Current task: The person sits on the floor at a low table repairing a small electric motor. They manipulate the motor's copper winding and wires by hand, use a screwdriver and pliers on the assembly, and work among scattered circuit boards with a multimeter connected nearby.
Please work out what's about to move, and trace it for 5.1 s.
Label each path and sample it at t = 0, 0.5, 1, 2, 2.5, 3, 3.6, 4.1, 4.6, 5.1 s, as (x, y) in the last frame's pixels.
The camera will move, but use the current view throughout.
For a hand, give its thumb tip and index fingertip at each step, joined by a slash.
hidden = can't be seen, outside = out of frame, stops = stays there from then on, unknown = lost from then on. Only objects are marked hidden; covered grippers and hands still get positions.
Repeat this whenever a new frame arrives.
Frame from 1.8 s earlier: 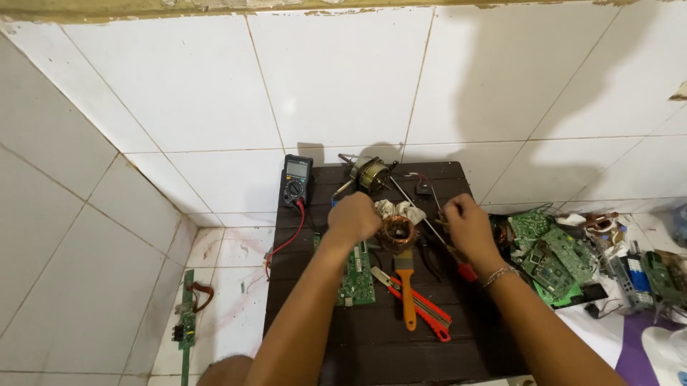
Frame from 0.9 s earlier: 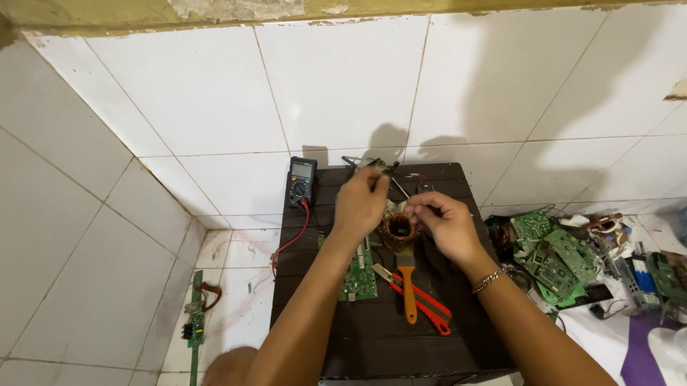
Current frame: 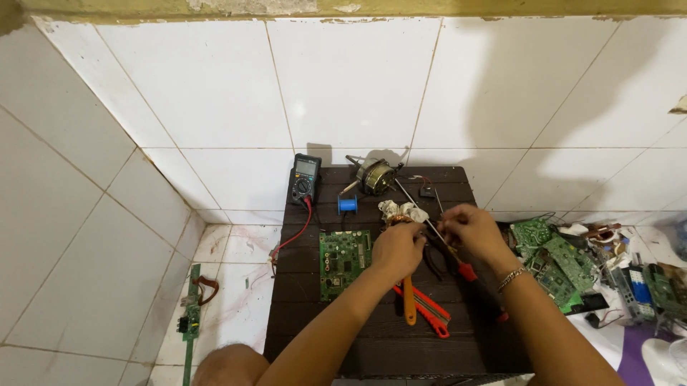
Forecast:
thin copper wire strand: (434, 227) (431, 220) (425, 205) (470, 218) (449, 180) (457, 206) (441, 205) (436, 211) (398, 197) (414, 187)
left hand: (420, 239)/(421, 228) (424, 231)/(421, 232) (406, 196)/(407, 195) (451, 239)/(452, 210) (446, 181)/(452, 192) (425, 218)/(420, 215) (435, 207)/(440, 206) (416, 234)/(394, 209) (417, 239)/(396, 217) (417, 237)/(395, 216)
right hand: (446, 224)/(442, 220) (438, 207)/(428, 220) (442, 221)/(437, 213) (535, 172)/(513, 185) (517, 174)/(470, 160) (515, 175)/(497, 172) (449, 196)/(430, 186) (456, 195)/(446, 195) (404, 192)/(396, 193) (420, 176)/(412, 177)

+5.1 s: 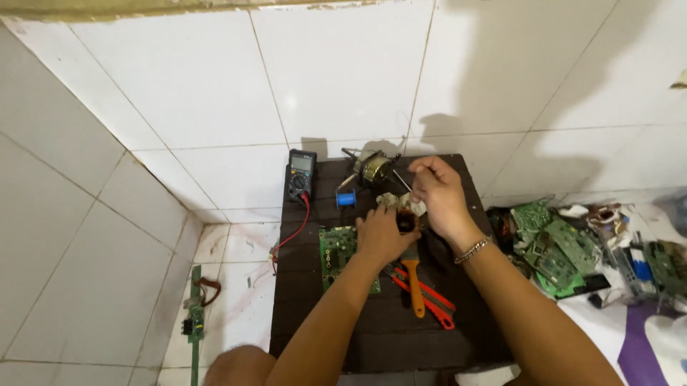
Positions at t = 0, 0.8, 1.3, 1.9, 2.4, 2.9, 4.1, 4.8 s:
thin copper wire strand: (413, 180) (559, 108) (482, 177) (482, 184) (412, 184) (402, 192) (449, 195) (451, 174)
left hand: (416, 230)/(393, 208) (399, 247)/(412, 213) (430, 202)/(430, 202) (353, 192)/(356, 198) (409, 176)/(407, 176) (399, 171)/(405, 175) (446, 207)/(447, 203) (365, 164)/(357, 177)
right hand: (418, 168)/(411, 169) (638, 134)/(623, 114) (544, 152)/(537, 146) (628, 183)/(622, 166) (417, 194)/(406, 200) (402, 210)/(392, 212) (463, 182)/(456, 180) (543, 186)/(536, 184)

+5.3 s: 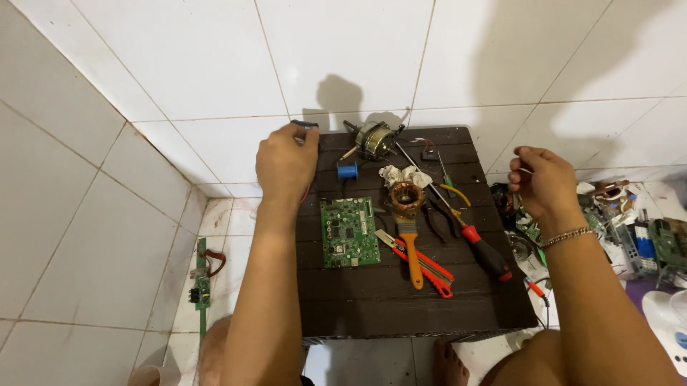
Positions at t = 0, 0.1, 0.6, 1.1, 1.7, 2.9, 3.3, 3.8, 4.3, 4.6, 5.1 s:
thin copper wire strand: (419, 142) (413, 145) (401, 133) (352, 143) (361, 145) (417, 174) (424, 183) stops
left hand: (312, 132)/(307, 140) (311, 147)/(307, 152) (306, 127)/(307, 136) (305, 98)/(314, 118) (284, 143)/(285, 137) (409, 170)/(409, 168) (402, 186)/(399, 185) (400, 191)/(399, 190) stops
right hand: (524, 150)/(519, 151) (512, 148)/(503, 149) (494, 136)/(488, 139) (388, 188)/(383, 189) (432, 157)/(428, 158) (426, 179)/(422, 176) (446, 186)/(446, 180) (444, 192)/(443, 184) (441, 195)/(441, 190) stops

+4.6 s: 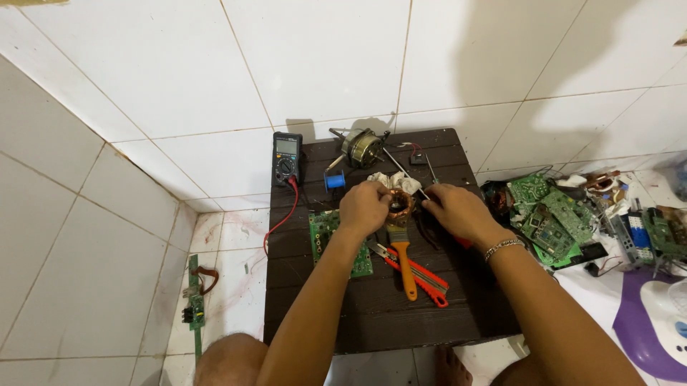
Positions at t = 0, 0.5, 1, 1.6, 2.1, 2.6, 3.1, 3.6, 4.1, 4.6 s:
thin copper wire strand: (409, 195) (408, 195) (408, 195) (409, 200) (406, 196) (411, 175) (398, 164) (396, 170) (414, 156) (512, 59)
left hand: (387, 200)/(388, 198) (386, 200)/(388, 197) (387, 201)/(387, 197) (393, 205)/(392, 201) (375, 197)/(376, 195) (365, 175)/(358, 182) (397, 162)/(395, 167) (400, 178)/(398, 175) (396, 138)/(395, 141) (547, 31)/(538, 29)
right hand: (427, 204)/(429, 196) (426, 205)/(428, 198) (427, 205)/(427, 198) (421, 206)/(423, 202) (428, 204)/(430, 206) (489, 149)/(484, 159) (406, 182)/(394, 157) (394, 177)/(390, 157) (429, 171)/(435, 163) (449, 160)/(446, 177)

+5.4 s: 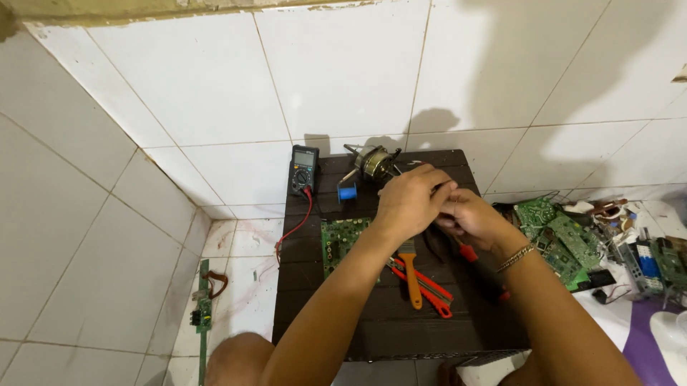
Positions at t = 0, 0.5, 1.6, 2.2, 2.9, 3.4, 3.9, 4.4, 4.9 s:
thin copper wire strand: (449, 193) (458, 185) (500, 175) (512, 52) (432, 169) (407, 162) (417, 190) (431, 176) (433, 189)
left hand: (448, 186)/(447, 185) (422, 231)/(404, 198) (412, 238)/(405, 200) (413, 240)/(407, 202) (428, 165)/(405, 119) (326, 150)/(340, 151) (403, 193)/(416, 215) (334, 177)/(345, 187) (326, 226)/(322, 230)
right hand: (433, 205)/(432, 213) (483, 158)/(478, 183) (548, 143)/(539, 157) (492, 93)/(485, 109) (439, 182)/(433, 168) (491, 171)/(471, 170) (436, 195)/(428, 182) (528, 161)/(502, 175) (538, 149)/(507, 169)

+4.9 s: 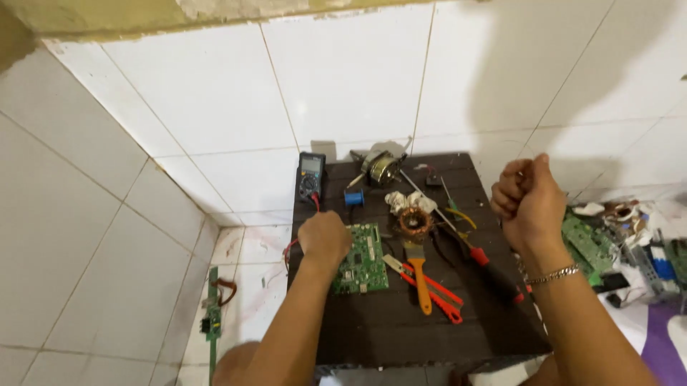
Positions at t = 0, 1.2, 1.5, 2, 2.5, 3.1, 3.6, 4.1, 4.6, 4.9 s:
thin copper wire strand: (440, 193) (420, 211) (424, 210) (426, 217) (432, 216) (428, 220) stops
left hand: (334, 233)/(330, 236) (408, 211)/(409, 207) (412, 212)/(405, 199) (408, 222)/(405, 220) (405, 226)/(403, 224) (411, 225)/(409, 226) (409, 226)/(407, 228) (410, 224)/(407, 228) (415, 222)/(414, 227) (419, 222)/(417, 224)
right hand: (544, 152)/(514, 172) (431, 213)/(429, 213) (436, 213)/(438, 213) (444, 216)/(444, 215) (455, 214)/(456, 209) (443, 221)/(443, 214) (444, 224)/(444, 217) (440, 226)/(439, 219) (437, 231)/(435, 227) (438, 230)/(437, 228)

